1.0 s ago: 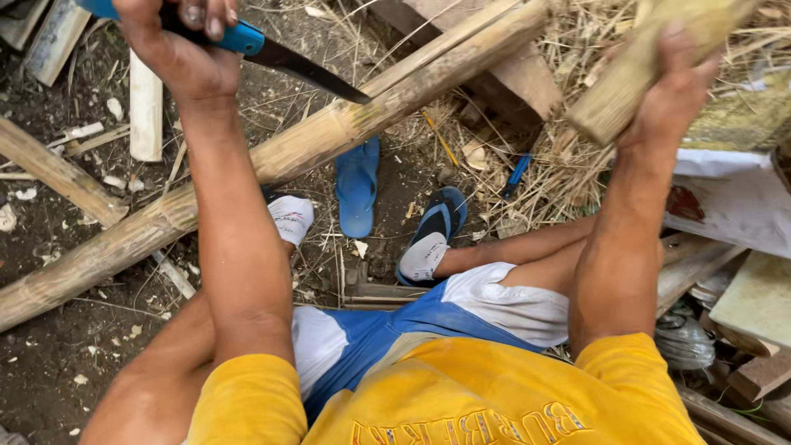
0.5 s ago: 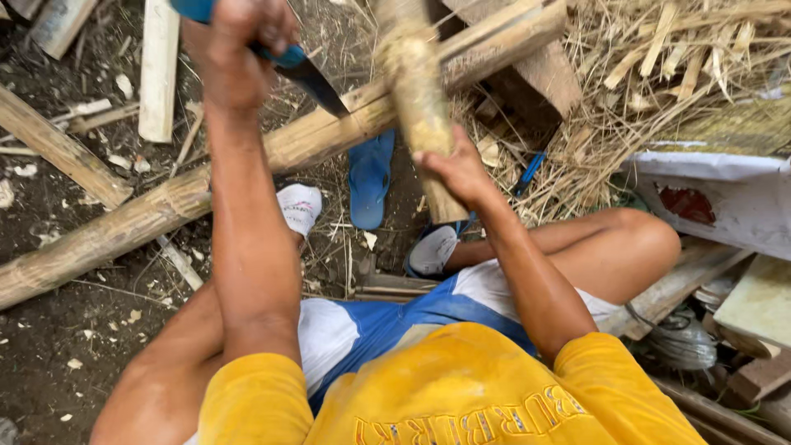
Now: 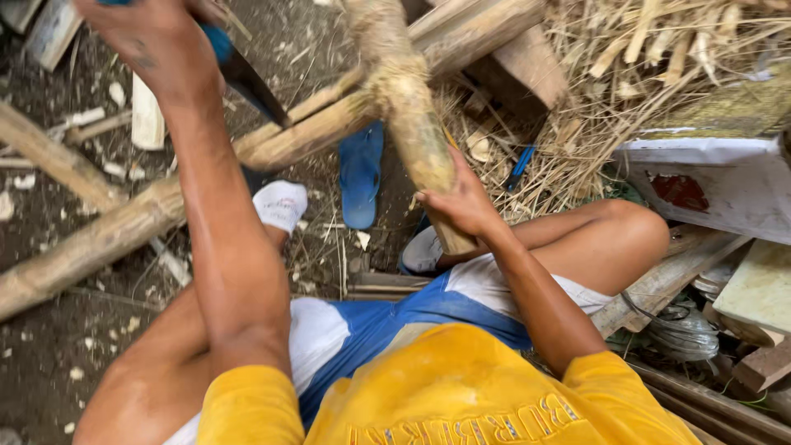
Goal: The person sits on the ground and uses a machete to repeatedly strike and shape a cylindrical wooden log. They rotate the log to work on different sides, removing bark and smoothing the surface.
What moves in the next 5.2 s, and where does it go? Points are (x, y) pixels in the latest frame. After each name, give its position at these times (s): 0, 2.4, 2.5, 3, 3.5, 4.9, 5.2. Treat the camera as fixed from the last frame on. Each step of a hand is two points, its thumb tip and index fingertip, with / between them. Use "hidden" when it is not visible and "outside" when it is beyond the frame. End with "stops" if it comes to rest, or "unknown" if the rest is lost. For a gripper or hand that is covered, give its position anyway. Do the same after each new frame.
machete with blue handle: (225, 59) (408, 87) (416, 102) (360, 84) (315, 68) (184, 69) (415, 13)
short wooden club: (405, 99) (664, 49) (573, 52) (495, 59) (361, 109) (399, 97) (494, 107)
long bamboo pole: (262, 151) (287, 147) (287, 147) (287, 147) (287, 147) (246, 151) (279, 140)
left hand: outside (452, 68)/(469, 64) (456, 89)/(475, 83) unknown
right hand: (416, 193)/(444, 136) (633, 56)/(686, 22) (549, 88)/(591, 45) (495, 130)/(515, 99) (387, 165)/(402, 126) (410, 189)/(436, 135) (470, 184)/(503, 151)

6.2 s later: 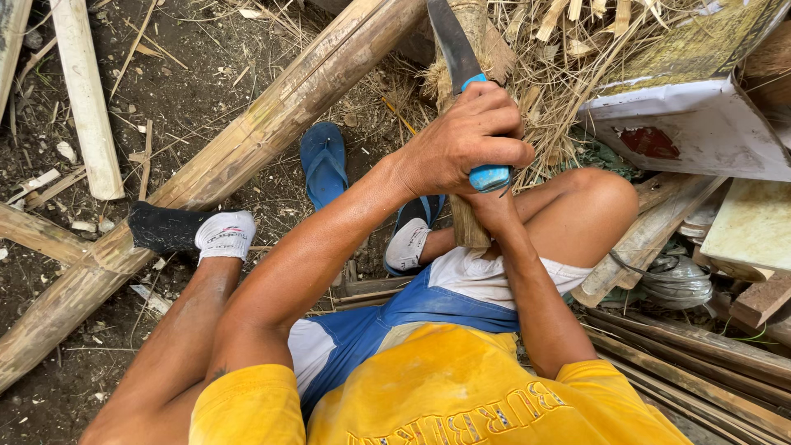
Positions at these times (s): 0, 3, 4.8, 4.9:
machete with blue handle: (470, 77) (301, 11) outside outside
short wooden club: (460, 105) (451, 88) (463, 40) (530, 21)
left hand: (507, 190)/(522, 163) (350, 3)/outside outside outside
right hand: (451, 184)/(461, 158) (444, 173)/(467, 132) (468, 105)/(498, 36) (510, 67)/(546, 14)

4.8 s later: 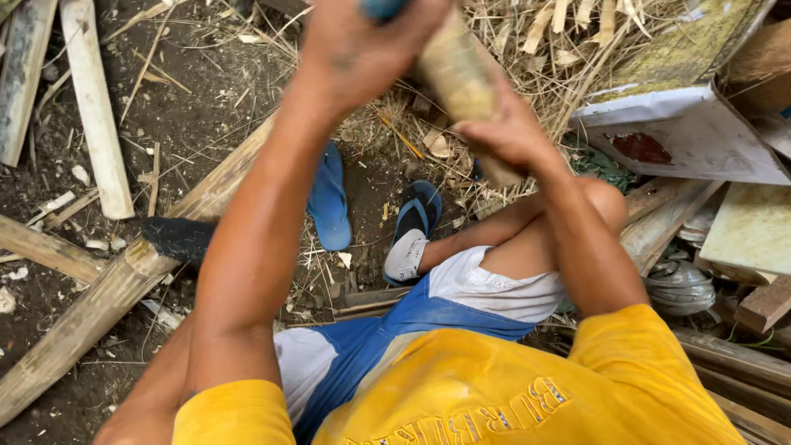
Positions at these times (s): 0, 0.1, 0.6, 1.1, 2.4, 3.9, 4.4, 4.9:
machete with blue handle: (383, 7) (286, 34) (214, 73) (164, 116) (474, 95) (281, 161) (250, 133) (220, 106)
short wooden club: (452, 68) (516, 49) (321, 103) (326, 108) (454, 120) (374, 91) (414, 75) (314, 117)
left hand: (397, 7)/(391, 1) (322, 7)/(325, 3) (231, 52)/(235, 62) (93, 91)/(122, 107) (513, 196)/(535, 175) (319, 145)/(328, 138) unknown
right hand: (459, 129)/(486, 63) (498, 92)/(531, 42) (354, 182)/(371, 130) (331, 171)/(348, 116) (454, 189)/(466, 166) (384, 167)/(399, 113) (417, 144)/(435, 105) (346, 181)/(362, 136)

